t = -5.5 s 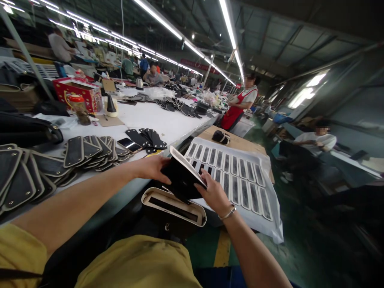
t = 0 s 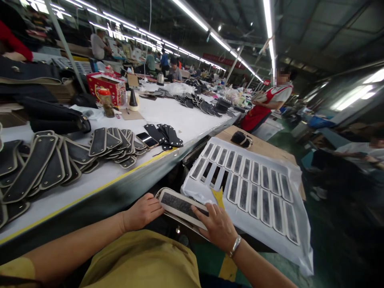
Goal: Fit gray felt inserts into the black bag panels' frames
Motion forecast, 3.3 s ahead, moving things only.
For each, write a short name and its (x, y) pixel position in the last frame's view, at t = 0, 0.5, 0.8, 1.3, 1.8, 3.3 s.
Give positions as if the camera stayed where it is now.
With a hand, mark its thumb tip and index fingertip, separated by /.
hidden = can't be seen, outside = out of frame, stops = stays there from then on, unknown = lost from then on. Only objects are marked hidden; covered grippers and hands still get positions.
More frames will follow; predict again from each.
black bag body with beige rim: (180, 225) (179, 225) (178, 224) (179, 224) (180, 223) (175, 218)
left hand: (161, 211)/(165, 211) (160, 210)/(162, 211) (161, 209)/(162, 211) (161, 211)/(162, 215) (165, 213)/(171, 211) (203, 235)/(203, 236)
right hand: (197, 225)/(192, 205) (201, 231)/(192, 209) (198, 227)/(190, 207) (199, 230)/(191, 207) (194, 229)/(189, 206) (214, 220)/(212, 221)

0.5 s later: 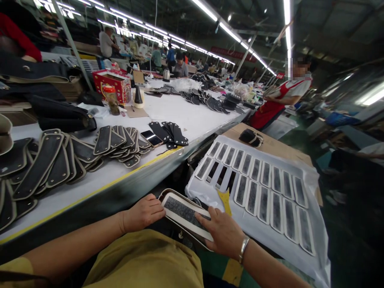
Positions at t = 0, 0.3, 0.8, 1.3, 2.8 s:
black bag body with beige rim: (182, 231) (181, 230) (183, 231) (183, 229) (178, 223)
left hand: (162, 214)/(165, 215) (163, 214)/(164, 216) (164, 215)/(164, 219) (168, 218)/(174, 216) (208, 244)/(207, 245)
right hand: (206, 240)/(196, 214) (202, 235)/(194, 212) (204, 238)/(195, 212) (199, 237)/(193, 212) (220, 228)/(218, 229)

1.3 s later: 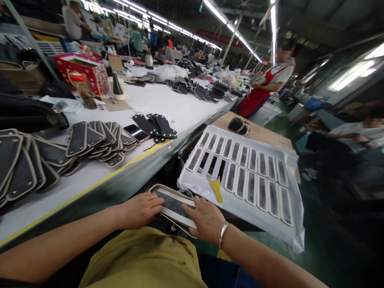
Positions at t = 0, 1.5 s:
left hand: (157, 215)/(163, 212) (199, 235)/(199, 235)
right hand: (190, 229)/(184, 205) (211, 218)/(208, 218)

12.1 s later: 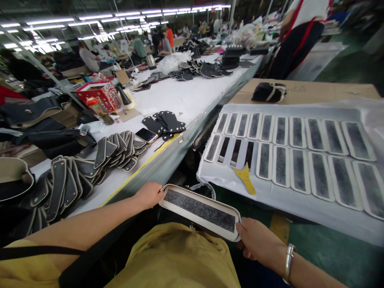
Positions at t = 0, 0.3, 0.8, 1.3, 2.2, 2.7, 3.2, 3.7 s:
black bag body with beige rim: (196, 225) (194, 224) (191, 226) (192, 226) (194, 225) (191, 231) (190, 231) (190, 227)
left hand: (163, 193)/(159, 198) (163, 191)/(159, 199) (164, 184)/(158, 200) (162, 193)/(159, 202) (165, 192)/(158, 203) (165, 194)/(156, 202) (165, 193)/(160, 198) (160, 191)/(158, 194)
right hand: (236, 241)/(236, 244) (238, 240)/(237, 246) (236, 227)/(234, 240) (236, 226)/(233, 236) (236, 228)/(232, 237) (229, 231)/(232, 227) (217, 233)/(223, 237) (236, 224)/(232, 238)

